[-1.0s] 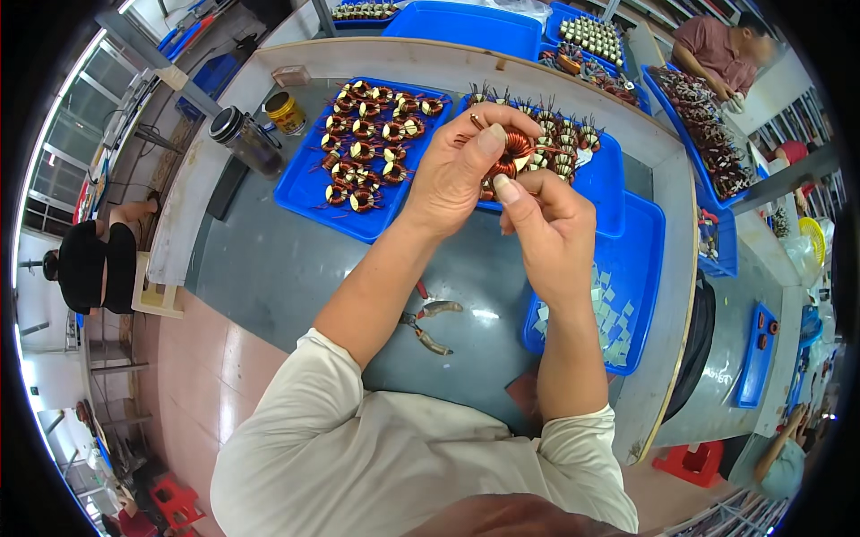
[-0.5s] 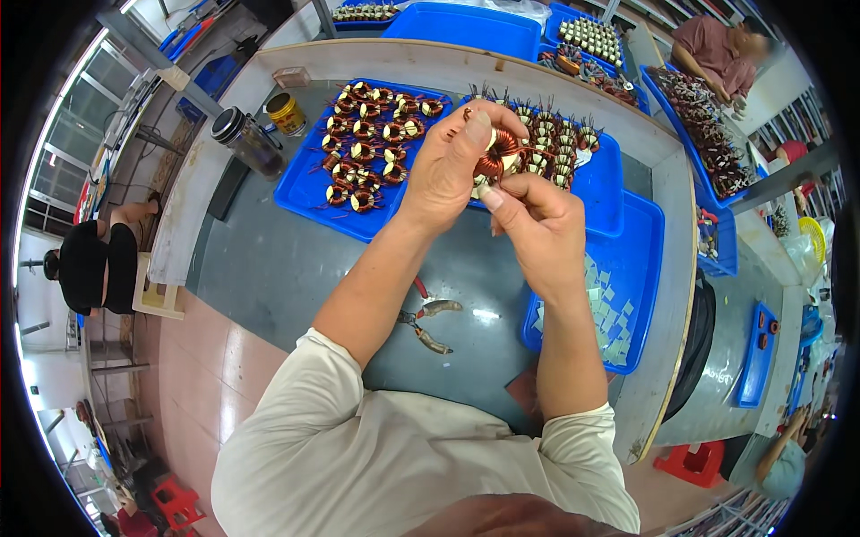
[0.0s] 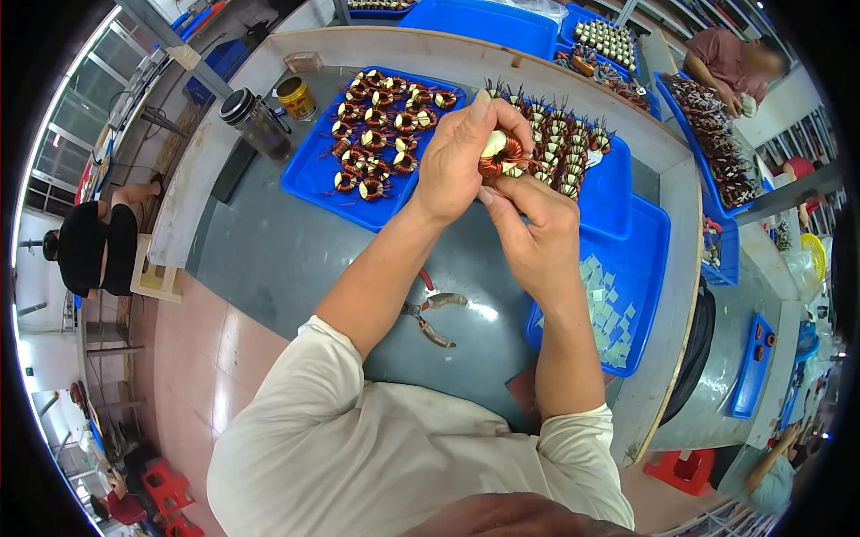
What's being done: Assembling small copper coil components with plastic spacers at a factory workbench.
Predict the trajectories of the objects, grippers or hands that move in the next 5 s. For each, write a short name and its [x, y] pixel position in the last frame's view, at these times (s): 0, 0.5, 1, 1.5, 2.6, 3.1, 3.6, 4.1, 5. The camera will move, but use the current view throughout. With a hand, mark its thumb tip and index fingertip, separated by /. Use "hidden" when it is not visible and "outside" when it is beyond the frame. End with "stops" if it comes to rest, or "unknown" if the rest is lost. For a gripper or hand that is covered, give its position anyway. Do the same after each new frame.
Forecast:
copper-wound toroidal coil: [500, 153] [494, 160] [497, 166] [510, 173] [491, 170] [489, 158] [479, 157] [494, 175] [496, 179]
left hand: [470, 90]/[522, 145] [486, 100]/[522, 156] [508, 122]/[512, 162] [517, 133]/[523, 170] [487, 127]/[507, 162] [490, 116]/[504, 141] [481, 115]/[497, 138] [501, 139]/[508, 159] [516, 146]/[517, 168]
right hand: [491, 194]/[487, 182] [488, 200]/[487, 193] [507, 209]/[514, 215] [508, 246]/[509, 245] [482, 210]/[493, 222] [471, 211]/[489, 215] [505, 207]/[535, 194] [510, 195]/[519, 191] [522, 181]/[524, 210]

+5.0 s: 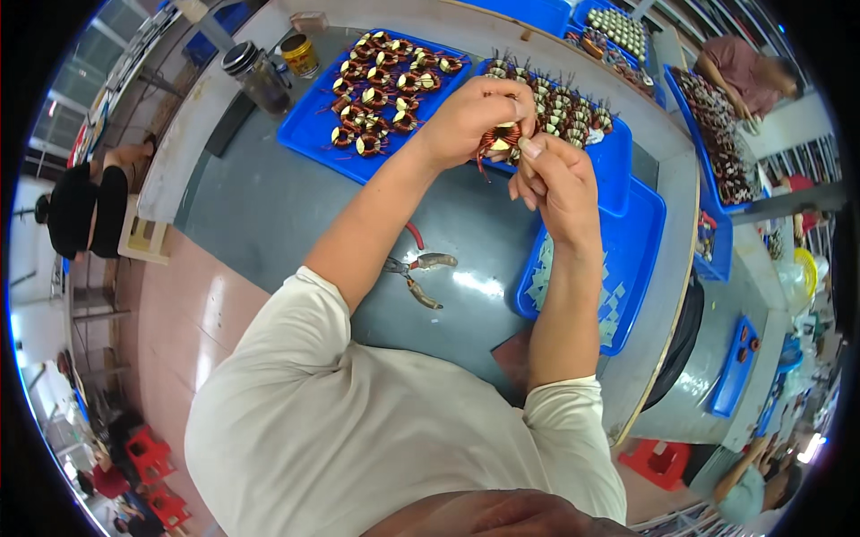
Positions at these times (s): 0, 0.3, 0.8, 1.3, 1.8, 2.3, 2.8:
copper-wound toroidal coil: [501, 138] [505, 123] [508, 116] [505, 111] [516, 189] [522, 267] [523, 332]
left hand: [523, 108]/[523, 130] [519, 81]/[530, 116] [506, 61]/[535, 115] [493, 49]/[530, 117] [471, 23]/[518, 89] [457, 12]/[504, 79] [558, 330]/[551, 336]
right hand: [527, 142]/[527, 172] [527, 139]/[522, 167] [530, 133]/[519, 155] [571, 140]/[561, 164] [577, 267]/[580, 263] [562, 245]/[564, 236] [559, 365]/[557, 368]

